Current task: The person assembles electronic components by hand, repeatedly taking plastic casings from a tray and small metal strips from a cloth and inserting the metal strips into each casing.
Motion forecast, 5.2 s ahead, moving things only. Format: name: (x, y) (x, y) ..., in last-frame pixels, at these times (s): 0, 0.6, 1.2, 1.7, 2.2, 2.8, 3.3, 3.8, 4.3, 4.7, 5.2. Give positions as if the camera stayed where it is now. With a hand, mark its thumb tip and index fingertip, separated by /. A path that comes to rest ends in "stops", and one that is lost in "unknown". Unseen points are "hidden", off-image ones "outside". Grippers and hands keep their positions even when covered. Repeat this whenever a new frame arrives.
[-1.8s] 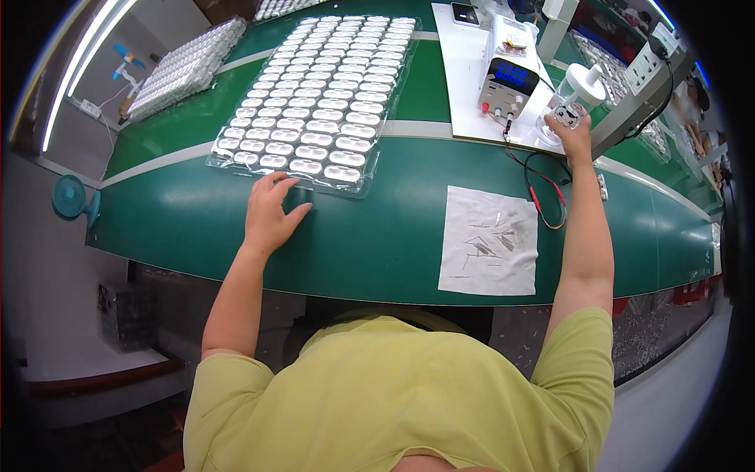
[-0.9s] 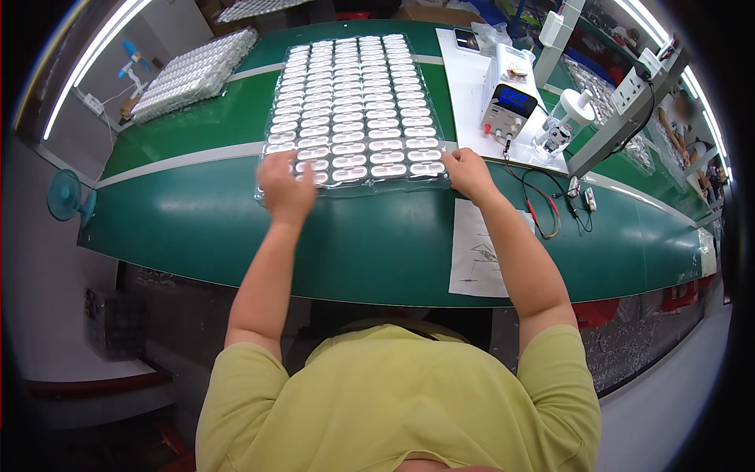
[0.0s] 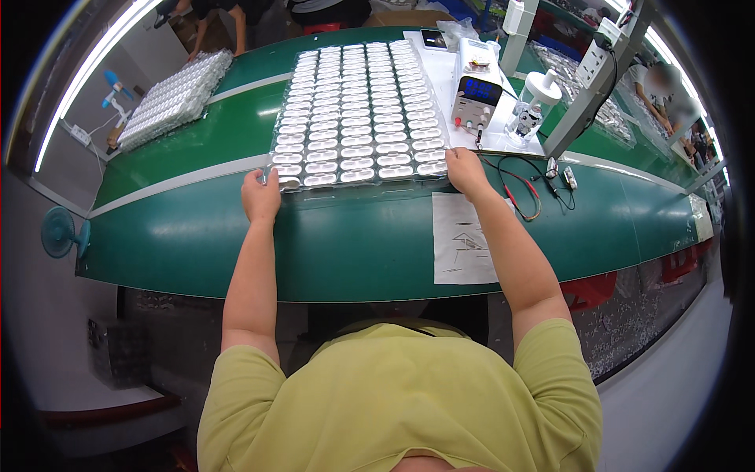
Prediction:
clear plastic tray of white casings: (356, 110) (354, 112) (350, 112) (345, 110) (344, 109) (355, 113) (368, 126) stops
white oval plastic casing: (432, 169) (430, 172) (422, 172) (414, 172) (417, 162) (434, 172) (476, 180) (476, 183) (476, 168) (456, 175) (458, 163)
white oval plastic casing: (429, 156) (427, 158) (419, 160) (412, 159) (414, 151) (431, 159) (416, 156) stops
white oval plastic casing: (427, 144) (425, 147) (417, 148) (410, 147) (412, 141) (427, 147) (413, 144) stops
white oval plastic casing: (425, 133) (421, 136) (414, 137) (408, 137) (409, 131) (424, 137) (409, 133) stops
left hand: (272, 170)/(260, 174) (274, 177)/(256, 175) (276, 178)/(256, 177) (262, 176)/(246, 176) (266, 184)/(252, 183) (283, 186)/(266, 182) (330, 183)/(313, 167) (422, 162)/(418, 157) (403, 158)/(399, 154) (396, 194)/(403, 186) (392, 192)/(396, 190)
right hand: (448, 150)/(451, 158) (448, 157)/(455, 160) (435, 170)/(440, 164) (429, 168)/(433, 158) (431, 157)/(436, 143) (450, 171)/(460, 156) (624, 377)/(596, 255) (638, 369)/(625, 239) (502, 214)/(499, 214) (486, 217)/(480, 209) (480, 223)/(474, 212)

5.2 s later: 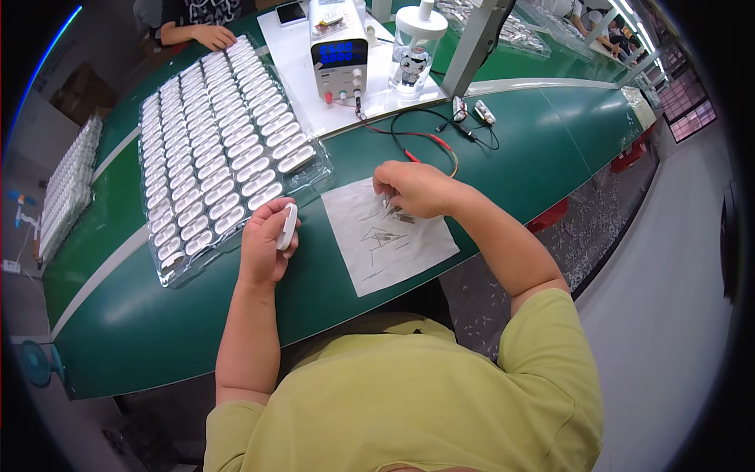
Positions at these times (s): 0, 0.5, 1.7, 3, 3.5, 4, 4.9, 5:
white oval plastic casing: (287, 227) (285, 232) (268, 220) (271, 222) (274, 221) (280, 221) (279, 220) (268, 220)
thin metal strip: hidden (381, 190) (324, 216) (324, 216) (325, 220) (325, 218) (325, 212) (328, 208)
left hand: (286, 208)/(291, 202) (301, 205)/(308, 191) (302, 199)/(301, 193) (309, 202)/(301, 193) (313, 204)/(304, 187) (317, 208)/(306, 192) (318, 207)/(305, 190) (310, 206)/(299, 187)
right hand: (397, 200)/(387, 190) (403, 190)/(394, 186) (331, 211)/(335, 202) (333, 219)/(331, 207) (332, 222)/(325, 203) (333, 222)/(337, 209) (330, 222)/(335, 207) (334, 213)/(343, 199)

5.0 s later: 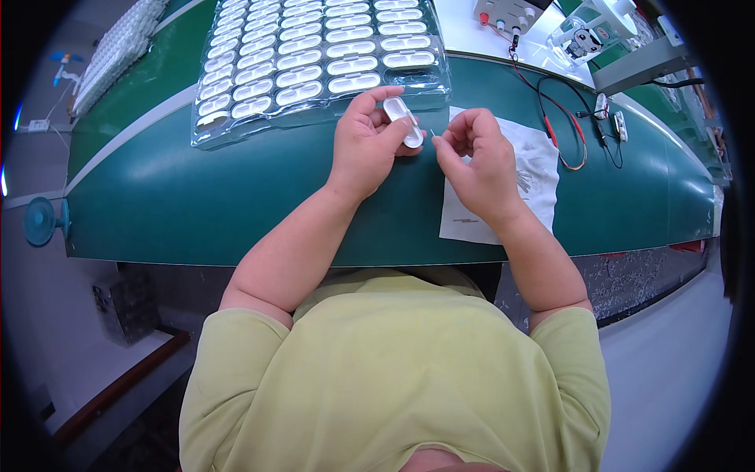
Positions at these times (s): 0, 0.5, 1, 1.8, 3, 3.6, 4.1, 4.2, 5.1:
white oval plastic casing: (403, 123) (416, 160) (396, 142) (402, 146) (391, 109) (395, 113) (398, 115) (397, 116) (407, 127)
thin metal strip: (432, 132) hidden hidden hidden (418, 115) (419, 119) (417, 121) (413, 128) hidden
left hand: (411, 120)/(403, 94) (419, 153)/(441, 115) (395, 139)/(424, 101) (408, 140)/(431, 105) (391, 101)/(392, 82) (396, 104)/(393, 84) (407, 114)/(394, 86) (406, 113)/(392, 84) (413, 122)/(408, 93)
right hand: (437, 141)/(454, 131) (451, 123)/(460, 118) (546, 135)/(479, 145) (514, 81)/(504, 103) (426, 125)/(432, 130) (424, 126)/(433, 130) (424, 131)/(434, 137) (422, 132)/(434, 136) (421, 128)/(424, 111)

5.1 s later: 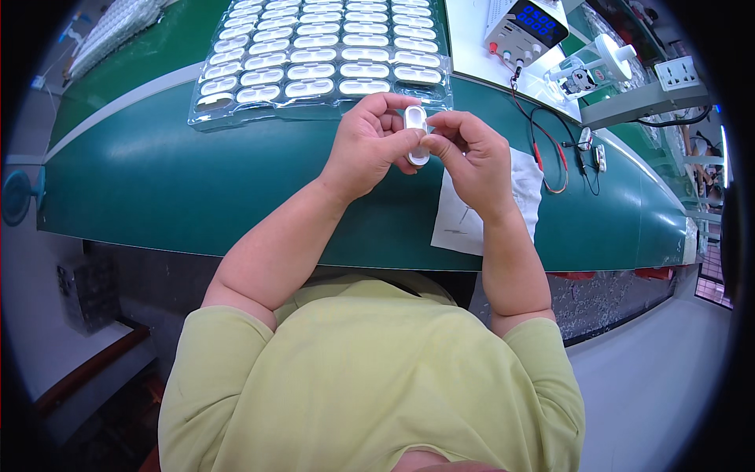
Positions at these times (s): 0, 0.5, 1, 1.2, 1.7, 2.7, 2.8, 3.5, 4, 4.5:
white oval plastic casing: (416, 136) (414, 131) (416, 133) (415, 132) (385, 70) (417, 91) stops
white oval plastic casing: (418, 74) (418, 74) (418, 74) (418, 74) (418, 74) (425, 63) (432, 58) (433, 144) stops
thin metal strip: hidden hidden hidden hidden hidden hidden hidden (491, 157) (443, 157) (441, 155)
right hand: (426, 138)/(431, 123) (432, 141)/(429, 117) (431, 142)/(429, 122) (431, 140)/(429, 119) (520, 92)/(514, 82) (511, 191)/(511, 182) (508, 192)/(508, 181) (506, 161)/(498, 157) (450, 157)/(460, 149) (444, 166)/(454, 152)

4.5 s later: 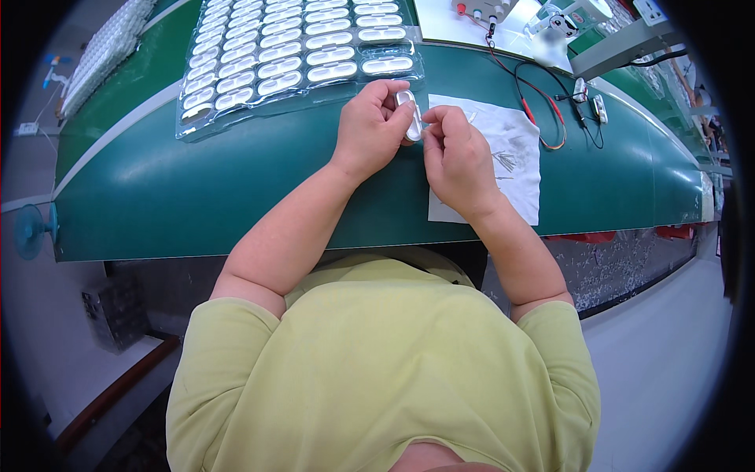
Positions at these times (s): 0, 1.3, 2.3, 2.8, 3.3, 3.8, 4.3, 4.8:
white oval plastic casing: (409, 116) (414, 119) (383, 46) stops
white oval plastic casing: (382, 34) (382, 34) (382, 34) (387, 33) (384, 34) (386, 17) (396, 93) (394, 91)
thin metal strip: hidden hidden hidden (452, 200) (442, 168) (431, 133) (415, 93) (413, 103)
left hand: (412, 106)/(407, 91) (418, 107)/(416, 93) (371, 40)/(358, 36) (370, 27)/(368, 23) (368, 31)/(367, 27) (369, 26)/(367, 24) (395, 76)/(404, 68) (394, 76)/(396, 70)
right hand: (428, 136)/(435, 120) (444, 114)/(439, 101) (503, 124)/(501, 115) (466, 200)/(466, 193) (469, 191)/(464, 187) (455, 65)/(449, 60) (422, 96)/(417, 90) (417, 109)/(429, 103)

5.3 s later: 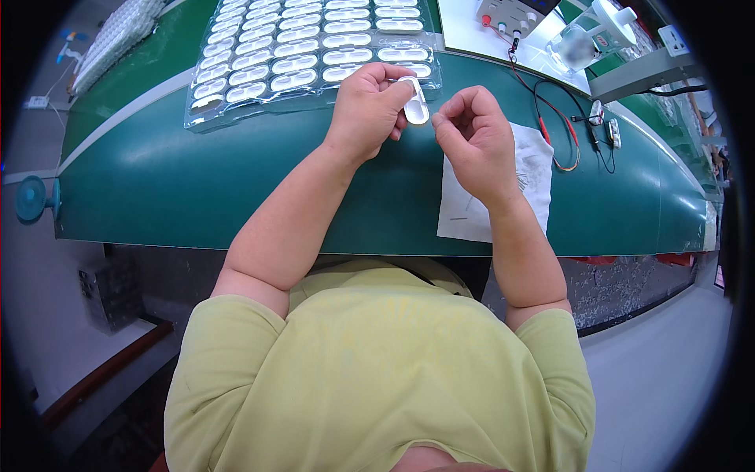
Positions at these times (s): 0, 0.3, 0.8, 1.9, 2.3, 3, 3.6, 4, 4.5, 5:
white oval plastic casing: (414, 100) (414, 100) (416, 102) (415, 106) (422, 116) (421, 113) (394, 27) (403, 38) stops
left hand: (413, 83)/(416, 78) (412, 84)/(415, 79) (414, 84)/(416, 80) (410, 88)/(412, 79) (420, 95)/(423, 87) (420, 95)/(423, 87) (375, 18)/(372, 15) (376, 30)/(366, 32) (379, 21)/(374, 12) (388, 11)/(385, 10)
right hand: (435, 119)/(448, 114) (435, 119)/(449, 114) (436, 120)/(449, 115) (432, 124)/(437, 110) (435, 120)/(435, 100) (455, 103)/(443, 94) (473, 87)/(464, 80) (510, 79)/(501, 71) (511, 173)/(513, 167) (470, 214)/(469, 206)

